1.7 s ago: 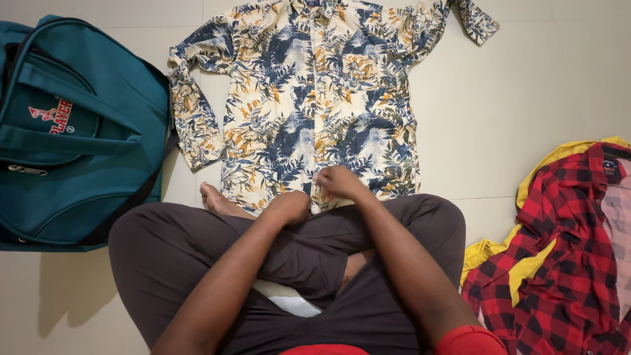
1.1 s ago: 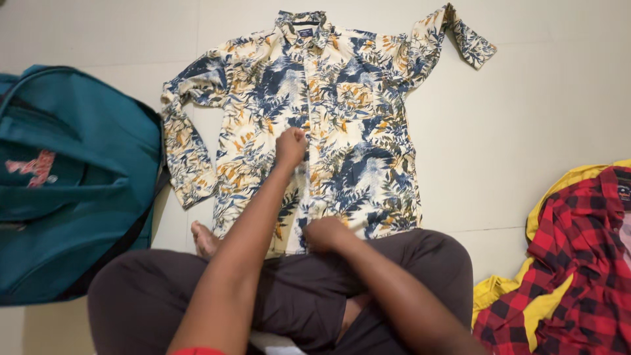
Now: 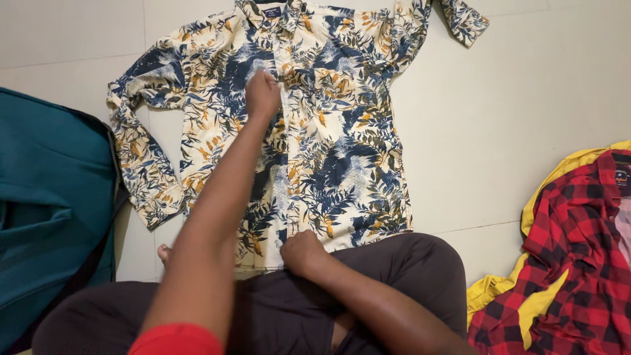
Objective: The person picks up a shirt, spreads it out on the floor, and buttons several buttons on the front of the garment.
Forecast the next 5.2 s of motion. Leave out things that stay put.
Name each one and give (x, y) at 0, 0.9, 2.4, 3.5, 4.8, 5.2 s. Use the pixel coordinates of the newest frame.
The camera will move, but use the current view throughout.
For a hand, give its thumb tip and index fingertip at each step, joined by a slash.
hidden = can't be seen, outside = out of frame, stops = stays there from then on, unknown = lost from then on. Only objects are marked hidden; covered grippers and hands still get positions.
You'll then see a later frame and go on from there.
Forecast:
cream and blue leaf-print shirt: (291, 120) (287, 142) stops
left hand: (278, 91)/(271, 86) (197, 229)/(181, 208) (233, 248)/(220, 192) (269, 237)/(257, 213) (285, 218)/(286, 216) (297, 220)/(293, 219)
right hand: (292, 255)/(294, 256) (392, 195)/(406, 193) (370, 205)/(387, 175) (334, 218)/(334, 215) (309, 212)/(309, 202) (307, 213)/(308, 206)

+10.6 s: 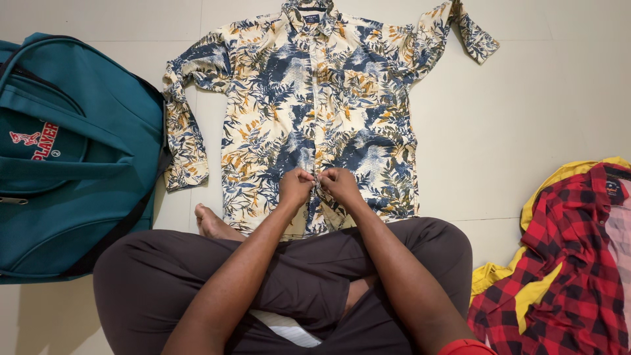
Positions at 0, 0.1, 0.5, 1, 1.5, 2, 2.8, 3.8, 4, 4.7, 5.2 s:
left hand: (314, 183)/(312, 181) (314, 183)/(311, 181) (311, 182)/(312, 179) (310, 179)/(311, 181) (311, 178)/(310, 180) (313, 180)/(307, 175) (311, 179)/(305, 173) (304, 179)/(302, 172) (301, 176)/(294, 168) (304, 194)/(271, 155) (305, 199)/(278, 168)
right hand: (320, 177)/(319, 182) (320, 181)/(317, 181) (318, 183)/(318, 182) (318, 182)/(319, 182) (317, 184)/(319, 184) (316, 185)/(321, 184) (316, 183)/(320, 177) (317, 194)/(324, 193) (315, 208)/(313, 202) (359, 186)/(376, 143) (373, 179)/(388, 154)

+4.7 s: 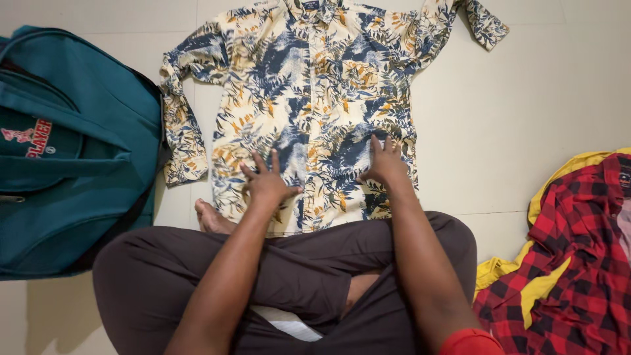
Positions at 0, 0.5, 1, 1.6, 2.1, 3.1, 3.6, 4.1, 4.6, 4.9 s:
left hand: (302, 188)/(269, 148) (304, 193)/(277, 161) (304, 190)/(280, 151) (307, 164)/(304, 156) (312, 164)/(312, 164) (314, 161)/(313, 161) (313, 156)/(309, 159) (311, 155)/(306, 157) (312, 159)/(311, 154) (310, 162)/(308, 157)
right hand: (359, 180)/(376, 136) (373, 173)/(389, 147) (352, 184)/(374, 138) (326, 164)/(318, 158) (329, 162)/(328, 160) (320, 159)/(319, 164) (317, 159)/(318, 161) (321, 160)/(321, 153) (324, 160)/(329, 150) (322, 159)/(324, 161)

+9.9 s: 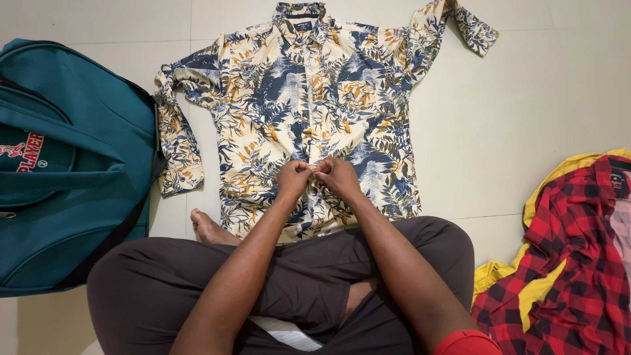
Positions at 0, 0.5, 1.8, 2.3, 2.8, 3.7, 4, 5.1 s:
cream and blue leaf-print shirt: (313, 126) (312, 125) (311, 123) (310, 120) (310, 121) (308, 138) (311, 135) (312, 135)
left hand: (311, 169)/(312, 171) (309, 171)/(307, 164) (311, 168)/(305, 159) (308, 168)/(301, 156) (306, 171)/(301, 159) (287, 217)/(253, 173) (301, 181)/(288, 153) (293, 140)/(307, 133)
right hand: (317, 174)/(318, 172) (315, 176)/(318, 174) (313, 174)/(316, 169) (315, 171)/(314, 167) (316, 174)/(316, 165) (354, 200)/(378, 165) (330, 170)/(339, 142) (305, 211)/(305, 205)

